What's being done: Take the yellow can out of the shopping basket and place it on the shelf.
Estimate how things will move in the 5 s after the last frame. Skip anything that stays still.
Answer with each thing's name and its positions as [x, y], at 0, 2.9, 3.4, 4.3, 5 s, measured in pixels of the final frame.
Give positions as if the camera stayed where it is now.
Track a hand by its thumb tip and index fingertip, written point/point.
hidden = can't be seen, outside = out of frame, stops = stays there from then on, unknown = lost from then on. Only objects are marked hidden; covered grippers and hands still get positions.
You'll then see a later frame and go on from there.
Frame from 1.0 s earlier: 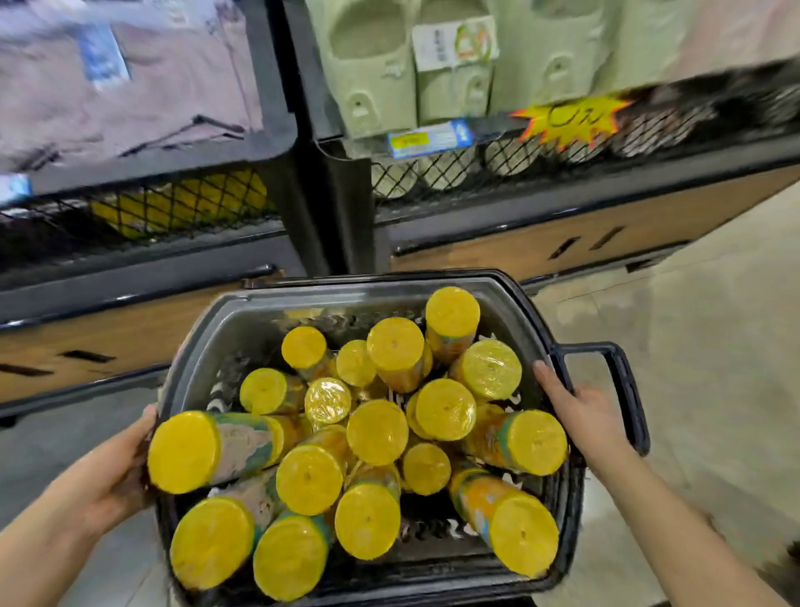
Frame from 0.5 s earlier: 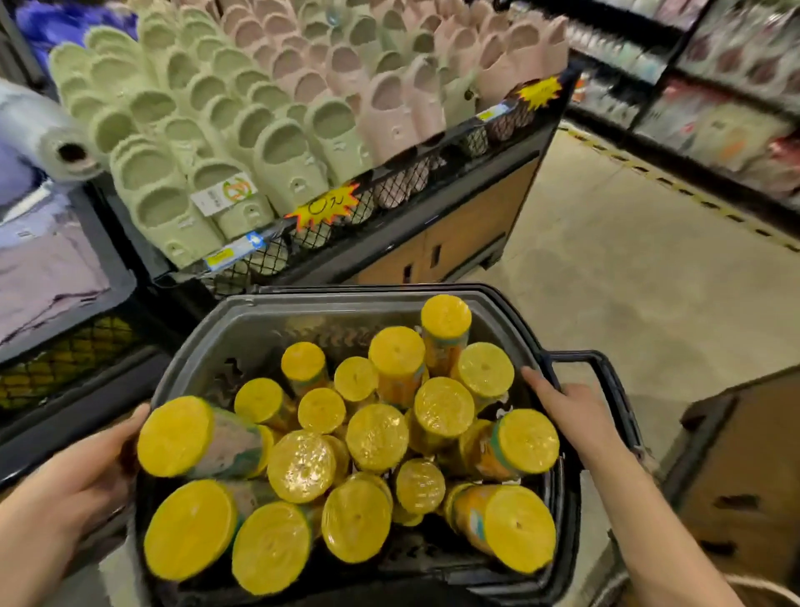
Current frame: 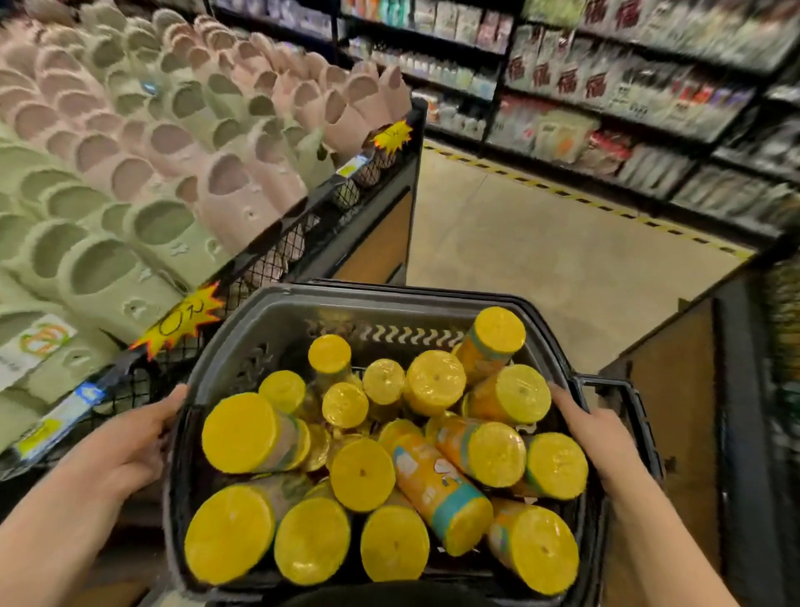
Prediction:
black shopping basket: [388, 444] outside outside [758, 256] [789, 225]
yellow can: [434, 386] [434, 386] [434, 386] [434, 386] [740, 280]
yellow can: [510, 395] [510, 395] [510, 395] [510, 395] [752, 297]
left hand: [188, 388]/[204, 406] [754, 119]/[752, 126] [756, 180]/[754, 187] [721, 239]/[723, 240] [730, 276]/[750, 284]
right hand: [547, 381]/[556, 427] outside/[791, 183] [795, 251]/[767, 257] [744, 328]/[722, 332] [742, 291]/[767, 304]

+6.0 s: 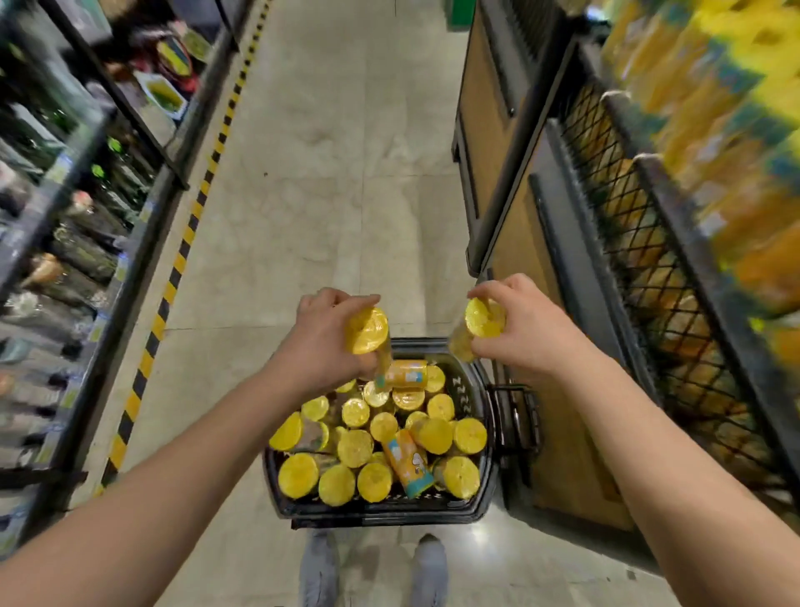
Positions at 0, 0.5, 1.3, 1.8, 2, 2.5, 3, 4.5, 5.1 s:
yellow can: [370, 340] outside hidden outside outside outside outside outside outside
yellow can: [479, 325] hidden hidden hidden hidden hidden outside outside outside

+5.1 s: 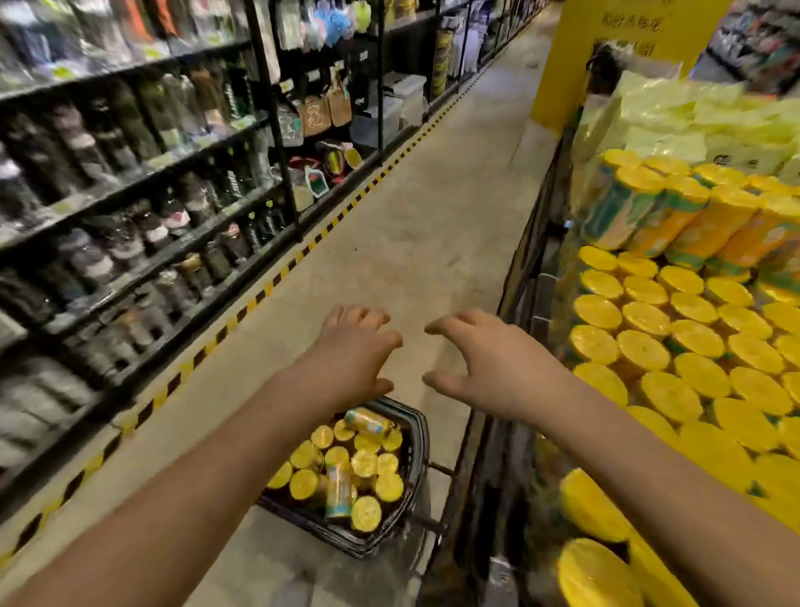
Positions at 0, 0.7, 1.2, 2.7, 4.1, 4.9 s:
yellow can: [364, 466] [364, 466] [375, 464] [736, 371] outside outside
yellow can: [388, 487] [388, 487] [383, 486] outside outside outside
left hand: [394, 382]/[402, 337] [341, 450]/[358, 421] [353, 477]/[383, 460] outside outside outside
right hand: [415, 374]/[419, 324] [370, 467]/[387, 442] [374, 491]/[397, 471] outside outside outside

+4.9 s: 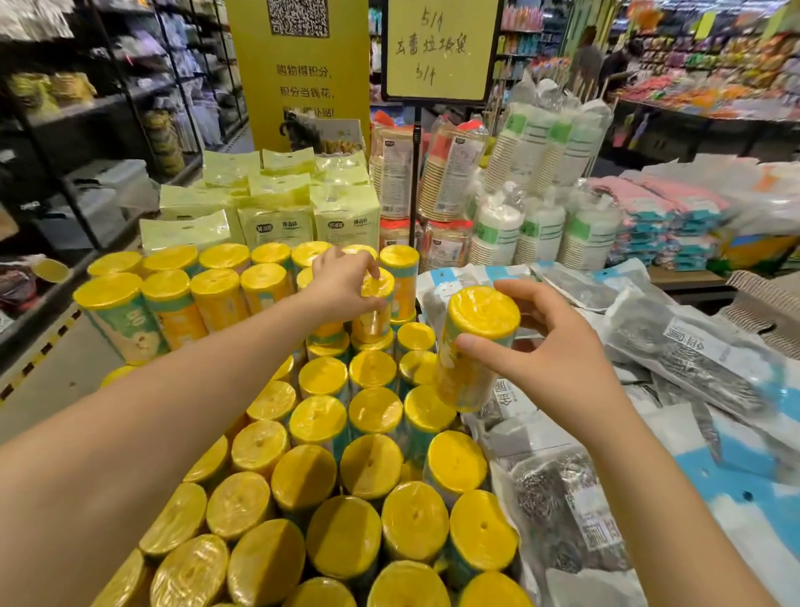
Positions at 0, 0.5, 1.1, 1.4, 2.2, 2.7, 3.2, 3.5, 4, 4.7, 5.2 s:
yellow can: [474, 348] [424, 310] [412, 308] stops
left hand: [388, 301]/[374, 275] [369, 307]/[365, 272] [351, 362]/[349, 328] [325, 384]/[321, 334] outside outside outside outside outside unknown
right hand: [464, 342]/[493, 283] [405, 301]/[434, 262] [398, 312]/[417, 273] [367, 364]/[373, 299] outside outside outside outside outside unknown

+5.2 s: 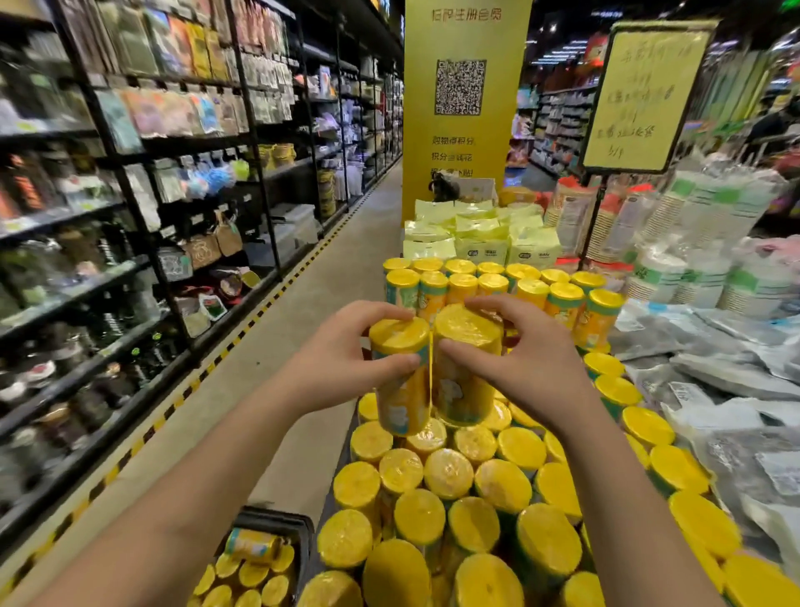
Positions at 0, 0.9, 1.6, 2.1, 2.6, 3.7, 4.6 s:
yellow can: [401, 374] [401, 319] [403, 314] stops
yellow can: [465, 364] [483, 334] [471, 329] [436, 301] [432, 309] stops
left hand: [417, 354]/[415, 309] [416, 311]/[397, 277] [415, 312]/[408, 286] [442, 343]/[425, 324] [442, 342]/[422, 328] [327, 396]/[325, 354] [101, 527]/[120, 494]
right hand: [444, 345]/[464, 299] [479, 321]/[491, 282] [458, 314]/[474, 288] [423, 295]/[442, 281] [431, 311]/[438, 289] [331, 393]/[331, 352] [148, 516]/[169, 488]

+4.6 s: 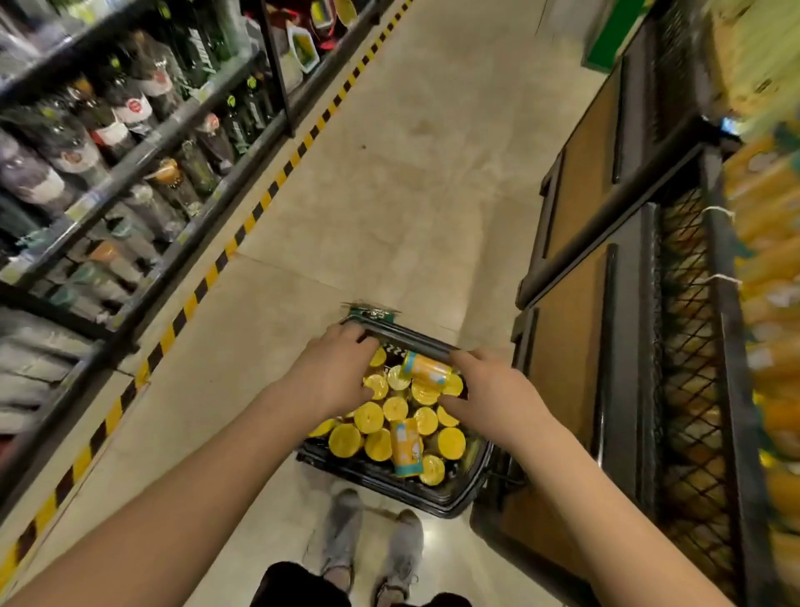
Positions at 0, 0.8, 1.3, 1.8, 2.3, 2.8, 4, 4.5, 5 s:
yellow can: [368, 418] [372, 420] [375, 400] [465, 284] hidden hidden outside outside outside
yellow can: [406, 447] [404, 447] [414, 410] [607, 318] hidden hidden hidden hidden hidden
left hand: [374, 388]/[374, 343] [373, 435]/[375, 400] [377, 416]/[380, 374] [468, 319]/[491, 204] outside unknown
right hand: [440, 393]/[444, 354] [391, 430]/[414, 417] [406, 418]/[425, 388] [576, 350]/[622, 242] unknown

